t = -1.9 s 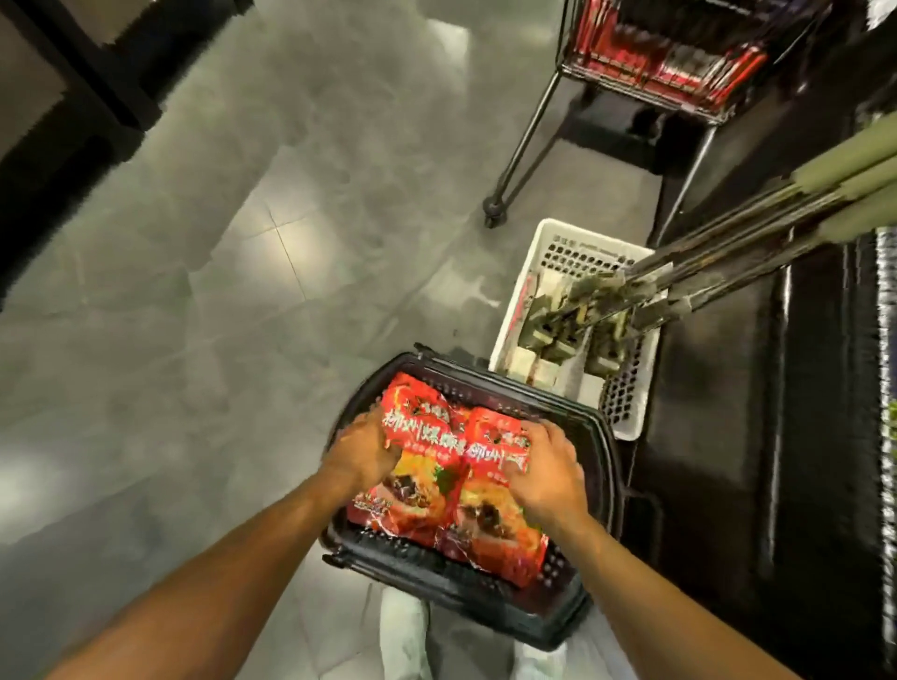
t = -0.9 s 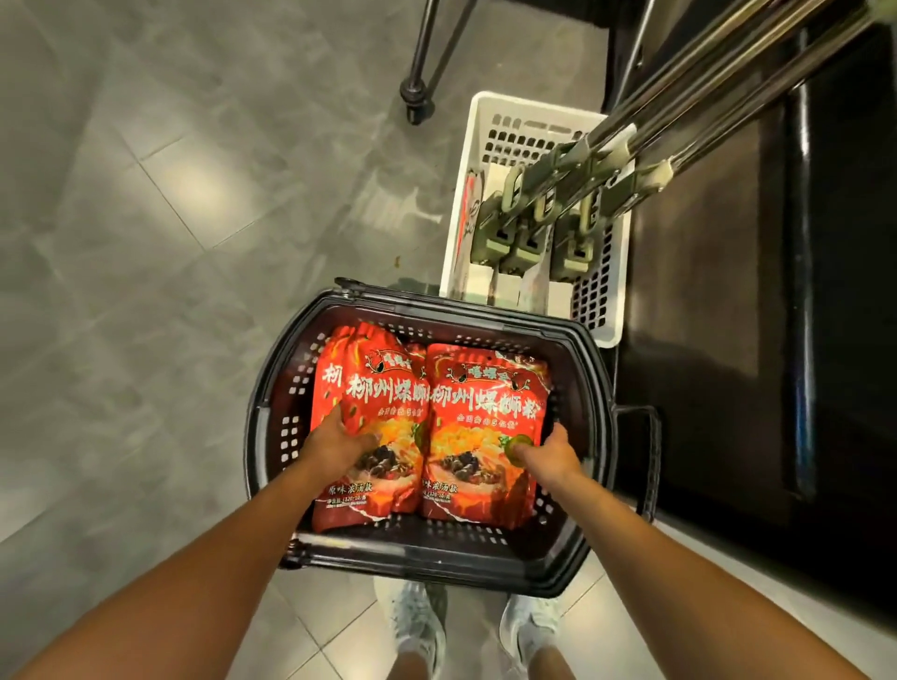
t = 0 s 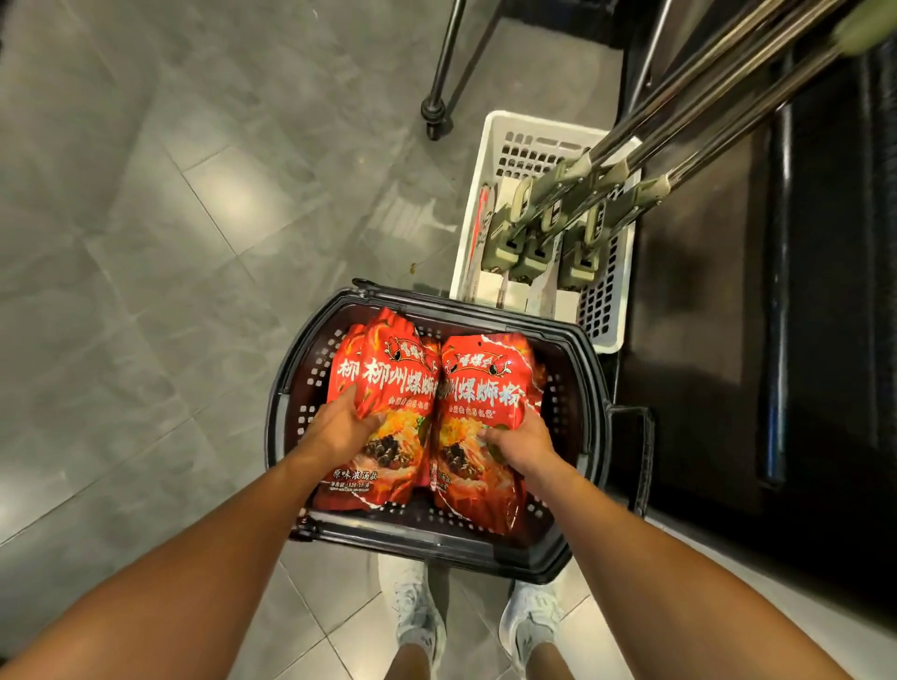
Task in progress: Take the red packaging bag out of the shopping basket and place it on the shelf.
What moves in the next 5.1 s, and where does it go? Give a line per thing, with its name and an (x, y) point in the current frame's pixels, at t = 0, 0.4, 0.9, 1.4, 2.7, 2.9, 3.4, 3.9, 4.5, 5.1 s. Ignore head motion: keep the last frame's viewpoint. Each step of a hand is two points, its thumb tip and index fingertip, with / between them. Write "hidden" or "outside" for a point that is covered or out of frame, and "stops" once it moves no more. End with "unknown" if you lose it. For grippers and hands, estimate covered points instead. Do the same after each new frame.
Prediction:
red noodle bags: (385, 414) (326, 393) hidden hidden hidden hidden hidden hidden hidden hidden
red noodle bags: (484, 428) (515, 405) hidden hidden hidden hidden hidden hidden hidden hidden
left hand: (386, 413)/(365, 376) (324, 392)/(318, 358) unknown
right hand: (477, 435)/(495, 411) (507, 422)/(532, 373) unknown

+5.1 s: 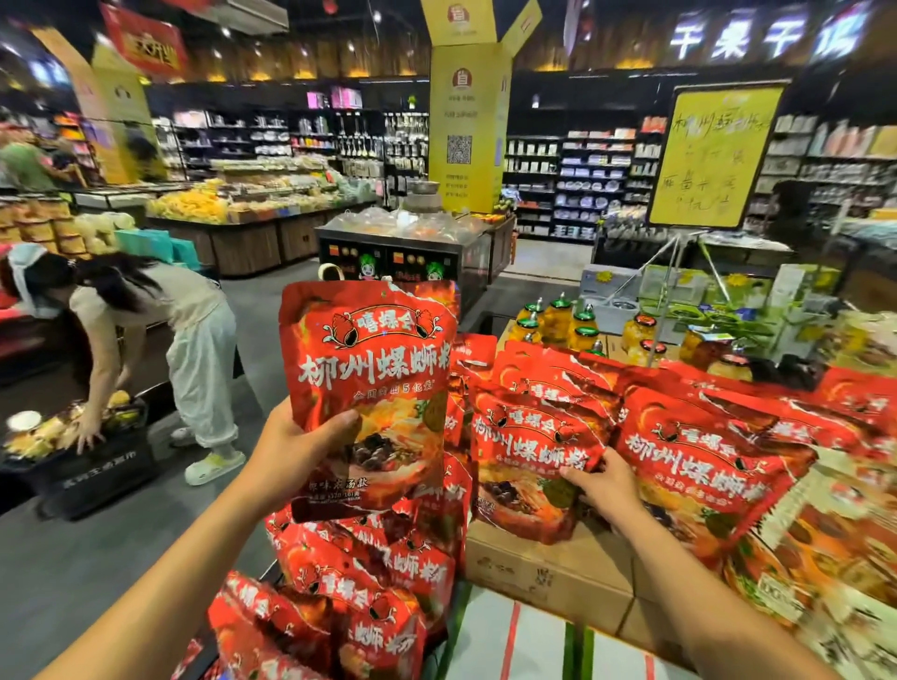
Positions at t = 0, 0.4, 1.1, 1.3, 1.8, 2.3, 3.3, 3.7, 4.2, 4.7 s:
red noodle bags: (370, 397) (441, 401) (652, 491) (674, 512) (693, 520) (694, 511) (668, 503) stops
left hand: (353, 416)/(346, 404) (424, 420)/(421, 405) (626, 492)/(608, 476) (642, 508)/(614, 508) (649, 503)/(643, 485) (635, 517)/(608, 469) (104, 594)/(118, 507) outside outside (11, 588)/(36, 552)
right hand: (562, 472)/(577, 456) (592, 467)/(630, 417) (728, 515)/(730, 506) (736, 536)/(741, 524) (737, 534)/(766, 516) (707, 542)/(752, 537) (155, 579)/(214, 500) outside outside/(19, 537) (92, 575)/(129, 549)

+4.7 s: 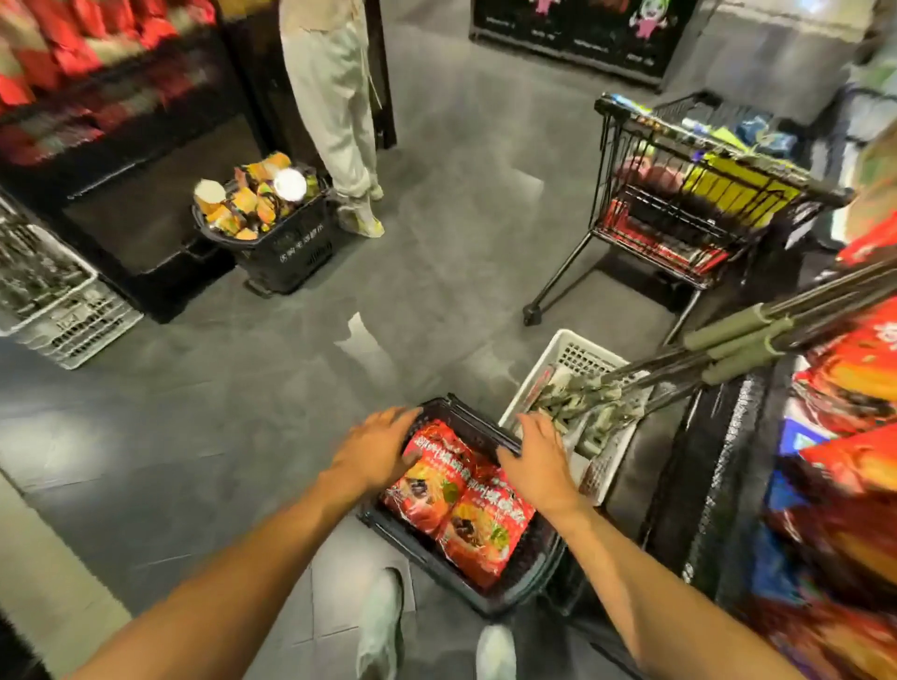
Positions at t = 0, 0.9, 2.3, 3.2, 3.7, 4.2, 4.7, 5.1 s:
red noodle bags: (428, 477) (434, 473) (433, 447) (525, 292) outside hidden hidden hidden
red noodle bags: (486, 527) (486, 517) (495, 508) (696, 421) hidden hidden hidden hidden
left hand: (422, 452)/(418, 407) (428, 472)/(408, 449) (430, 452)/(435, 430) (505, 309)/(513, 277) outside unknown
right hand: (498, 450)/(515, 420) (490, 510)/(509, 500) (501, 502)/(505, 496) (702, 445)/(714, 437) unknown

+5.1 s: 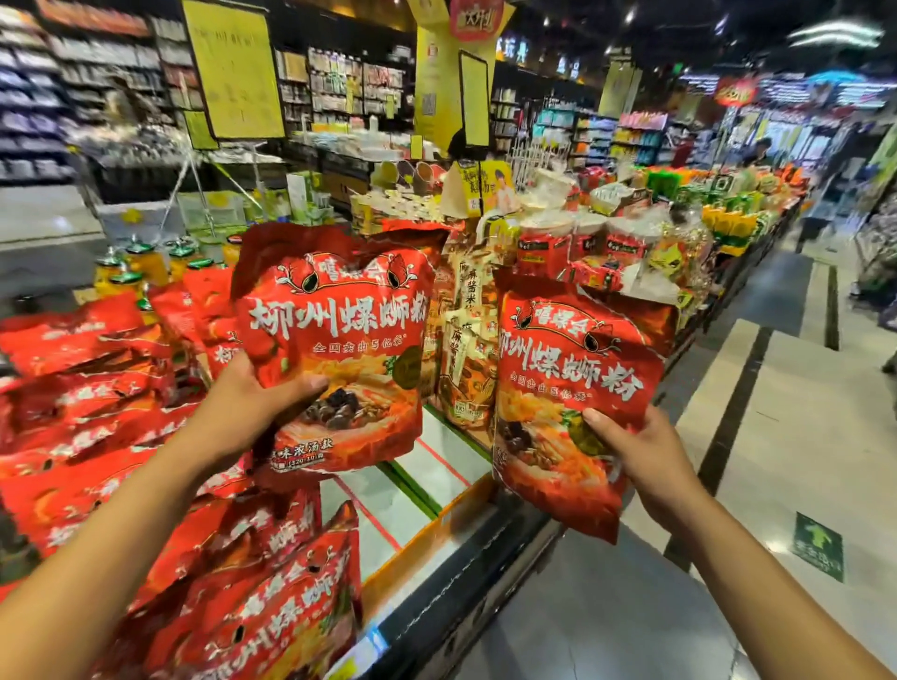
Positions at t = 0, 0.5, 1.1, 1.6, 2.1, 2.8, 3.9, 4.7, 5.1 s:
red noodle bags: (341, 351) (241, 341) (136, 386) (146, 383) (297, 358) (393, 395) (397, 394) (405, 381) (405, 381)
red noodle bags: (572, 400) (430, 378) (344, 408) (338, 406) (335, 403) stops
left hand: (322, 386)/(316, 360) (270, 345)/(243, 325) (211, 380)/(146, 377) (212, 385)/(169, 364) (337, 360)/(310, 344) (409, 385)/(394, 387) (394, 388)/(382, 378) (372, 395)/(346, 357) (251, 503)/(205, 449)
right hand: (585, 407)/(593, 389) (445, 384)/(440, 372) (361, 397)/(358, 389) (345, 398)/(342, 388) (398, 352)/(403, 321) (437, 376)/(444, 365) (424, 376)/(436, 361) (403, 381)/(403, 360) (300, 449)/(290, 396)

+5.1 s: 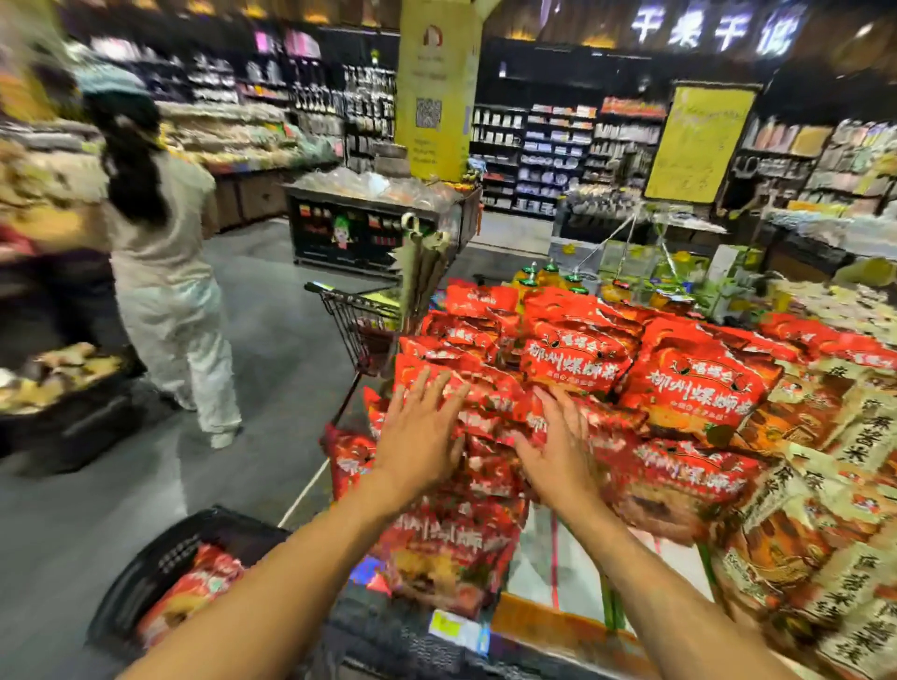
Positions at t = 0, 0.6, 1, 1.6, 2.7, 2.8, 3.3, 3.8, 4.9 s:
red noodle bags: hidden (196, 607) (196, 607) (196, 607) (192, 608) (188, 604) (163, 578) (160, 573) (107, 375)
red noodle bags: hidden (244, 630) (244, 630) (244, 630) (240, 622) (240, 621) (251, 636) (247, 637) (217, 417)
left hand: (462, 437)/(464, 385) (129, 495)/(119, 432) (69, 494)/(65, 445) (112, 492)/(113, 462) (190, 599)/(169, 601) (190, 599)/(181, 605) (165, 578)/(161, 582) (162, 572)/(159, 572) (93, 379)/(94, 377)
right hand: (514, 433)/(535, 393) (173, 482)/(191, 428) (131, 479)/(146, 440) (190, 486)/(208, 464) (243, 611)/(270, 589) (242, 614)/(270, 593) (245, 630)/(283, 624) (232, 629)/(247, 633) (196, 425)/(206, 420)

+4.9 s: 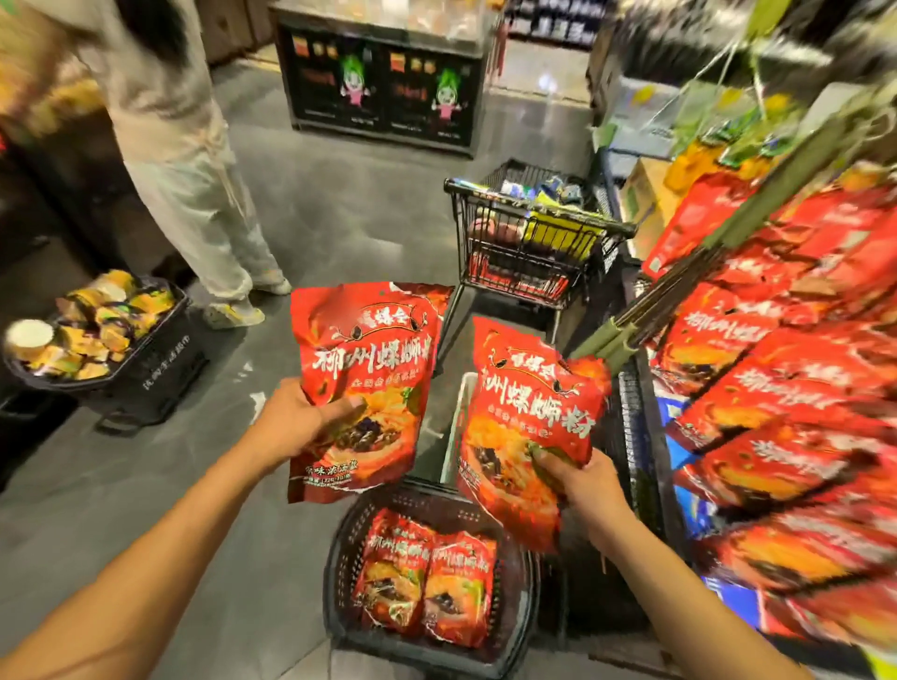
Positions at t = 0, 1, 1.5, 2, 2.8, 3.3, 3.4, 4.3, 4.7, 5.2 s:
red noodle bags: (364, 388) outside hidden outside outside outside outside outside outside outside
red noodle bags: (530, 432) hidden hidden hidden outside outside outside outside stops
left hand: (363, 404)/(354, 396) outside outside outside outside outside outside outside outside outside
right hand: (532, 456)/(541, 447) outside unknown

